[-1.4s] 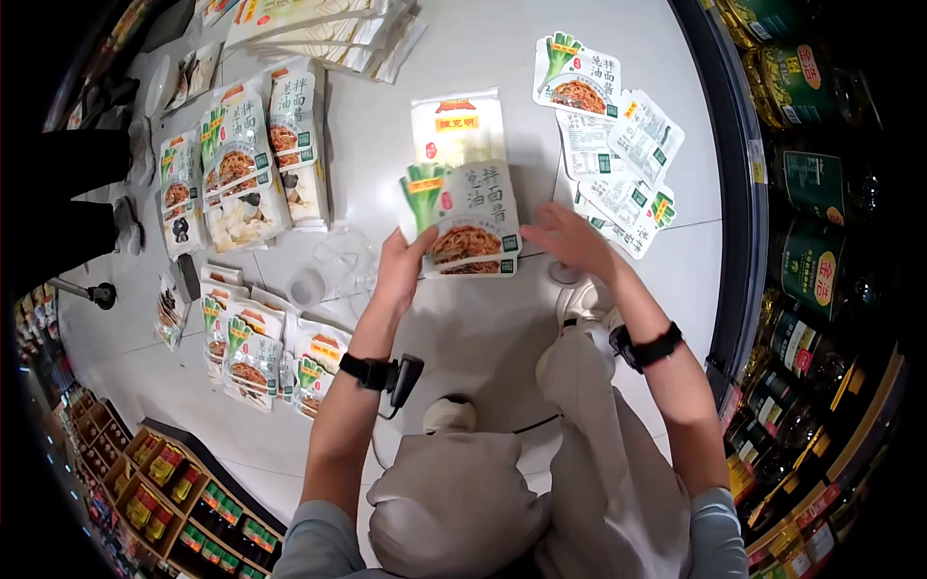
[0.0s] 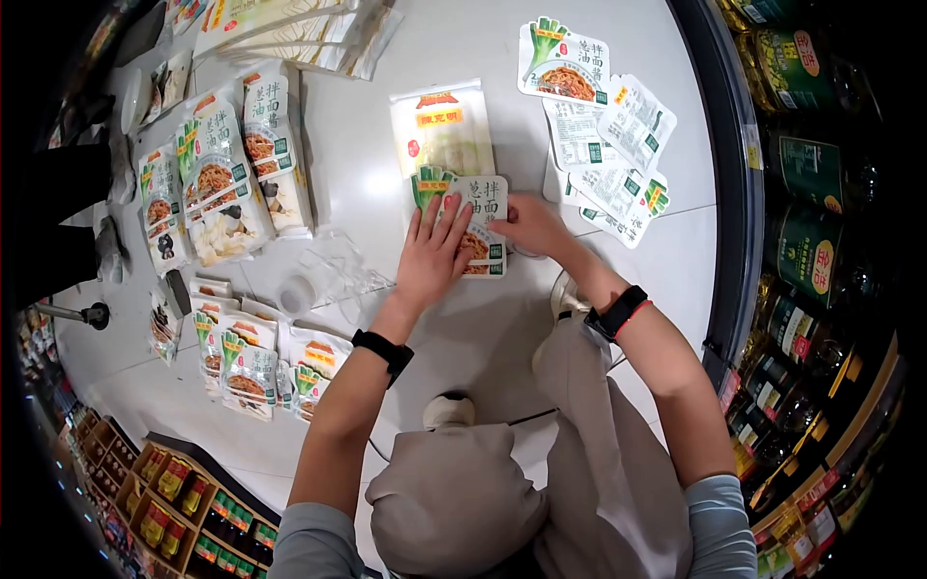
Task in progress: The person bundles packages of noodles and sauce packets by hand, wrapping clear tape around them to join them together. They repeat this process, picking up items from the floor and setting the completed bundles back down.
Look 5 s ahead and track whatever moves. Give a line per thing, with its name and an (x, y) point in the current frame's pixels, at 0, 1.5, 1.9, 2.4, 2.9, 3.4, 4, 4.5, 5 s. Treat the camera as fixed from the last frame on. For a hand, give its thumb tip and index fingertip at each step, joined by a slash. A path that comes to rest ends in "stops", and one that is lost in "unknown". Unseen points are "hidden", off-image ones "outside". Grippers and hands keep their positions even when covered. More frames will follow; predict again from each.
clear tape roll: hidden (530, 300) (542, 264) (544, 293) (555, 253) (549, 262) (588, 248) (564, 250) (543, 251)
left hand: (473, 251)/(472, 205) (511, 235)/(534, 285) (495, 244)/(493, 251) (433, 258)/(438, 262) (372, 236)/(377, 237) (407, 237)/(402, 243) (380, 282)/(372, 285) (366, 237)/(354, 250) (383, 232)/(390, 228)
right hand: (491, 221)/(497, 212) (569, 305)/(546, 243) (544, 293)/(558, 256) (543, 300)/(545, 271) (539, 242)/(541, 241) (509, 220)/(520, 229) (561, 236)/(560, 235) (524, 210)/(523, 208) (523, 202)/(520, 209)

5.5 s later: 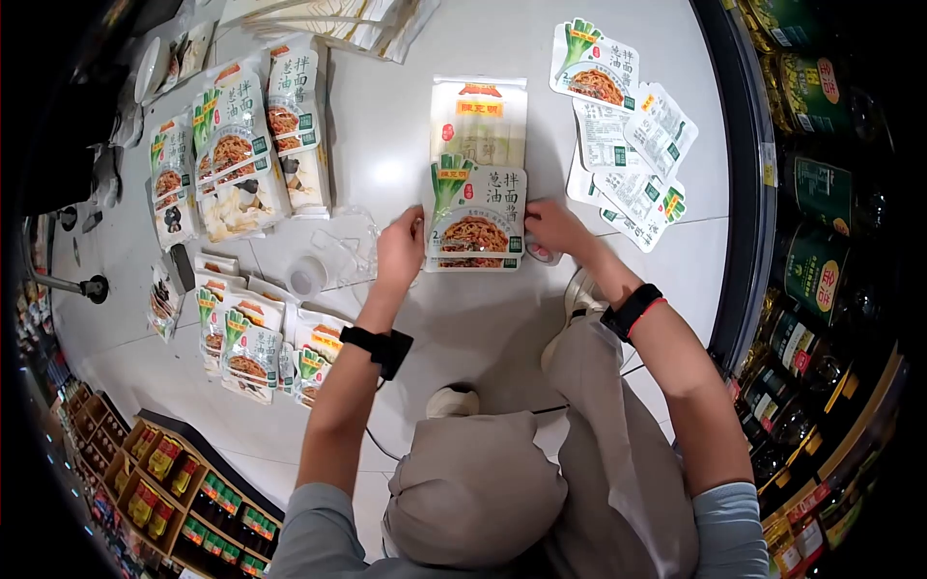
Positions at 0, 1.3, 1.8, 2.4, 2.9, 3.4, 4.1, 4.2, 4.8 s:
white noodle package: (478, 153) (503, 153) (508, 150) (503, 152) stops
scallion sauce packets: (477, 213) (490, 205) (511, 202) (514, 214) (512, 214) (512, 218) (509, 211) stops
clear tape roll: (545, 249) (535, 257) (549, 255) (611, 275) (621, 276) (618, 286) (620, 264) (607, 265) (603, 242)
left hand: (420, 221)/(423, 210) (458, 214)/(464, 207) (453, 229)/(466, 199) (450, 231)/(466, 198) (453, 232)/(462, 199) (451, 229)/(463, 200) (458, 230)/(462, 202) (459, 229)/(461, 202) (463, 238)/(461, 203)
right hand: (528, 217)/(523, 221) (527, 225)/(516, 224) (546, 225)/(535, 228) (611, 252)/(605, 255) (606, 250)/(598, 258) (591, 244)/(587, 249) (586, 246)/(584, 232) (575, 243)/(572, 231) (577, 219)/(583, 229)

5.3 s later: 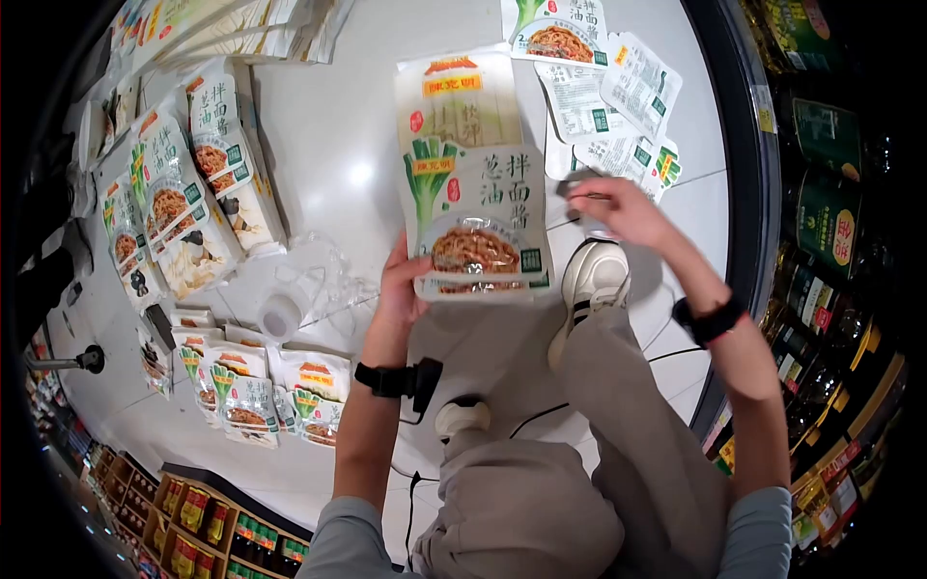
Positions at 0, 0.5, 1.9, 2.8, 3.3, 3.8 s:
white noodle package: (463, 142) (515, 233) (424, 196) (426, 190) (412, 217) (487, 216)
scallion sauce packets: (478, 217) (458, 317) hidden hidden hidden (507, 248)
clear tape roll: (595, 217) (543, 302) (481, 289) (471, 298) (536, 310) (553, 315)
left hand: (430, 259)/(435, 211) (448, 307)/(483, 273) (413, 275)/(411, 266) (366, 223)/(353, 207) (363, 262)/(366, 241) (475, 274)/(497, 270)
right hand: (573, 207)/(569, 205) (503, 289)/(481, 260) (444, 254)/(452, 259) (457, 264)/(452, 264) (509, 292)/(495, 279) (521, 280)/(511, 260)

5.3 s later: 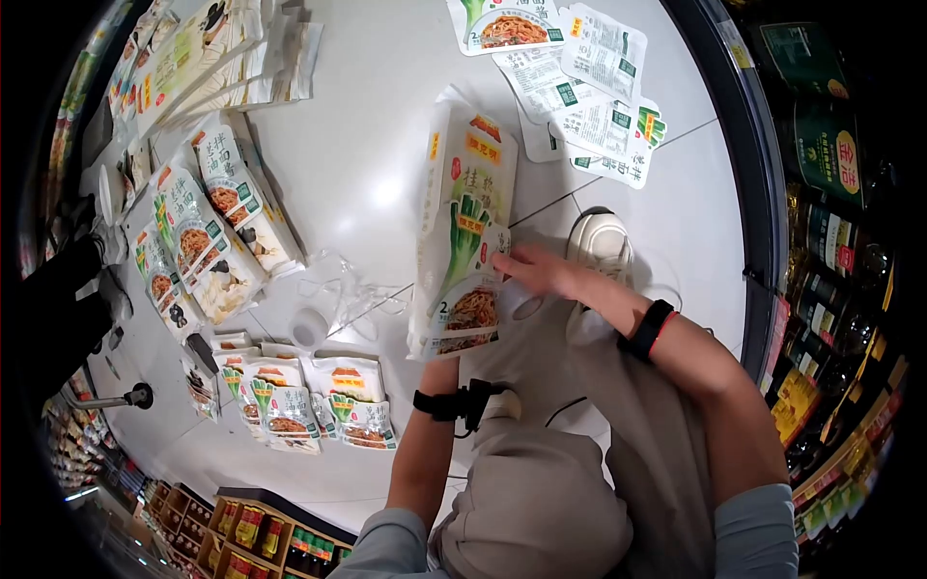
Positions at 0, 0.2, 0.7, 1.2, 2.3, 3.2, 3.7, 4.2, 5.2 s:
white noodle package: (462, 210) (457, 211) (450, 212) (457, 200) (465, 195) (399, 182) (398, 184) (399, 180) (444, 211)
scallion sauce packets: (472, 279) (459, 282) (421, 268) (431, 250) (438, 235) hidden hidden hidden (474, 222)
clear tape roll: (521, 298) (515, 309) (497, 310) (514, 319) (529, 269) (478, 257) (451, 250) (467, 259) (505, 280)
left hand: (436, 270)/(452, 250) (427, 287)/(444, 261) (428, 340)/(437, 291) (431, 299)/(439, 266) (423, 282)/(450, 251) (342, 268)/(314, 252) (355, 233)/(352, 224) (290, 245)/(261, 234) (424, 286)/(440, 268)
right hand: (492, 252)/(496, 266) (483, 269)/(483, 280) (465, 257)/(458, 269) (499, 291)/(497, 302) (504, 256)/(506, 250) (402, 218)/(418, 221) (432, 241)/(451, 243) (466, 223)/(482, 238) (481, 259)/(486, 268)

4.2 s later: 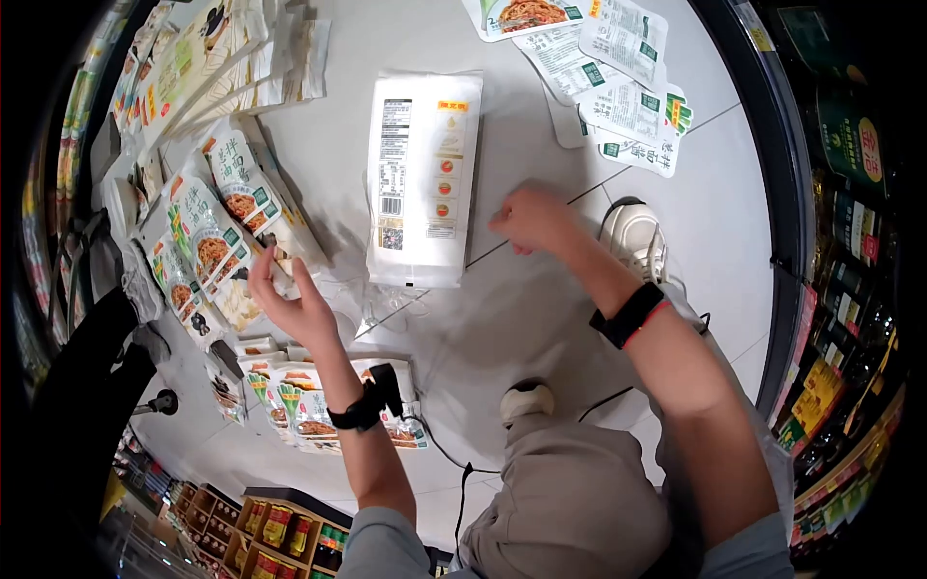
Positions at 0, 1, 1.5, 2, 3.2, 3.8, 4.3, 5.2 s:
white noodle package: (423, 177) (472, 207) (439, 192) (432, 192) (450, 229) (483, 188) (484, 183) (570, 207)
scallion sauce packets: hidden (502, 217) (459, 233) (462, 253) hidden (496, 251) (503, 239) (550, 308)
clear tape roll: (498, 258) (542, 278) (558, 245) (573, 215) (559, 267) (557, 260) (554, 254) hidden
left hand: (312, 250)/(281, 240) (454, 284)/(469, 265) (459, 284)/(443, 272) (422, 282)/(433, 269) (461, 303)/(449, 289) (499, 296)/(512, 285) (482, 263)/(473, 258) (487, 306)/(506, 271)
right hand: (495, 219)/(512, 234) (516, 258)/(520, 266) (459, 285)/(500, 256) (559, 214)/(561, 214) (541, 273)/(541, 254) (482, 261)/(522, 255) (542, 265)/(545, 247) (553, 250)/(531, 227)

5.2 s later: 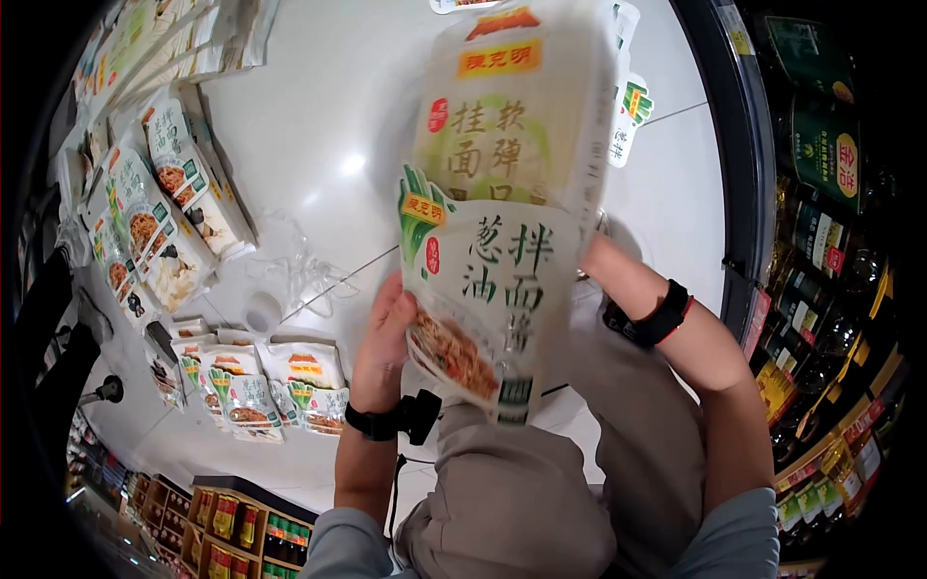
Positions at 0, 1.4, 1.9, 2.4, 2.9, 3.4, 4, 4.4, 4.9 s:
white noodle package: (504, 188) (418, 173) (427, 131) (376, 169) (213, 195) (313, 197) (428, 171) (411, 167) (242, 274)
scallion sauce packets: (475, 297) hidden hidden hidden hidden hidden (427, 239) (426, 234) (298, 344)
clear tape roll: hidden (489, 248) (487, 227) (447, 235) (550, 198) (501, 175) stops
left hand: (404, 292)/(431, 254) (369, 257)/(387, 233) (421, 204)/(403, 185) (335, 267)/(362, 240) (225, 311)/(224, 277) (328, 275)/(308, 257) (390, 290)/(372, 254) (392, 228)/(403, 220) (277, 351)/(262, 307)
right hand: (485, 234)/(464, 209) (469, 236)/(465, 241) (476, 194)/(466, 192) (454, 267)/(449, 264) (543, 229)/(528, 211) (358, 300)/(370, 240) (436, 228)/(442, 205) (435, 214)/(430, 196) (324, 393)/(294, 315)

